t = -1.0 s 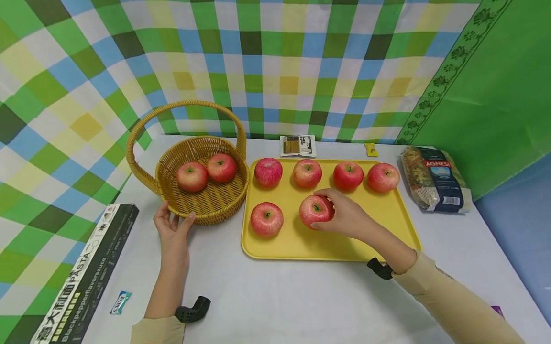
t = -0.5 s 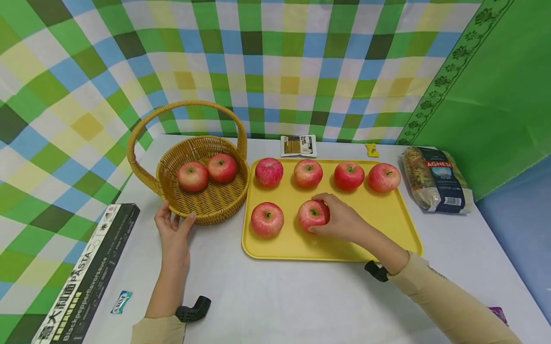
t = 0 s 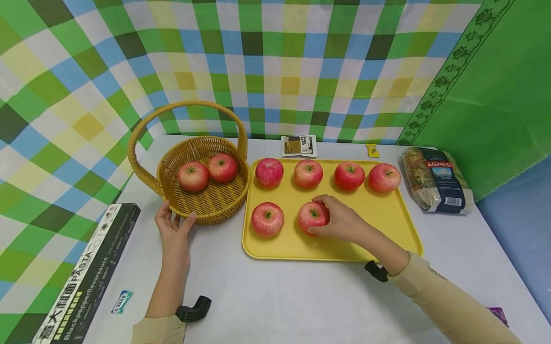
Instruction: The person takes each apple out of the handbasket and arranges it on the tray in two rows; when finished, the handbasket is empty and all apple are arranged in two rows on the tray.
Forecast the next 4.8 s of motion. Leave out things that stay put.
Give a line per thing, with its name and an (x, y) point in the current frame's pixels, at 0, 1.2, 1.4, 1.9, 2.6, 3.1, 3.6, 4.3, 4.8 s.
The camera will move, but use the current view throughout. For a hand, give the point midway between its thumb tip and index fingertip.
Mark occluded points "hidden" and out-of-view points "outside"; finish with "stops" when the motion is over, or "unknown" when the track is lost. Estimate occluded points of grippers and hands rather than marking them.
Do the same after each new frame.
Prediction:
red apple: (223, 168) (223, 168) (223, 168) (221, 168) (220, 168) (219, 169) (219, 169) (229, 158) (313, 180)
right hand: (315, 217) (242, 158) (228, 156) (218, 159) (218, 162) (221, 166) (221, 167) (235, 157) (316, 180)

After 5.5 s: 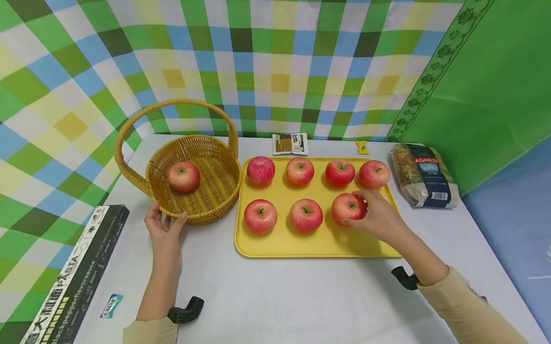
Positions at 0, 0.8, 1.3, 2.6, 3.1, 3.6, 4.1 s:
right hand: (354, 208) (356, 214) (350, 196) (188, 167) (187, 171) (186, 173) (182, 172)

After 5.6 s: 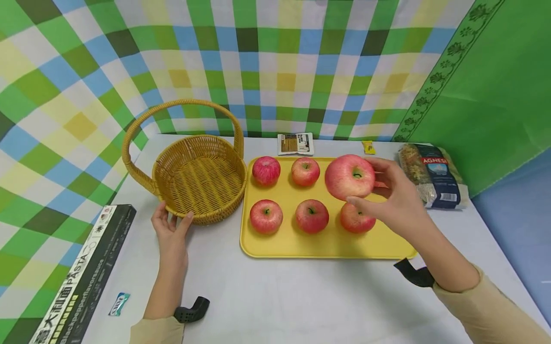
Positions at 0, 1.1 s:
red apple: (350, 178) (401, 224)
right hand: (360, 179) (413, 224)

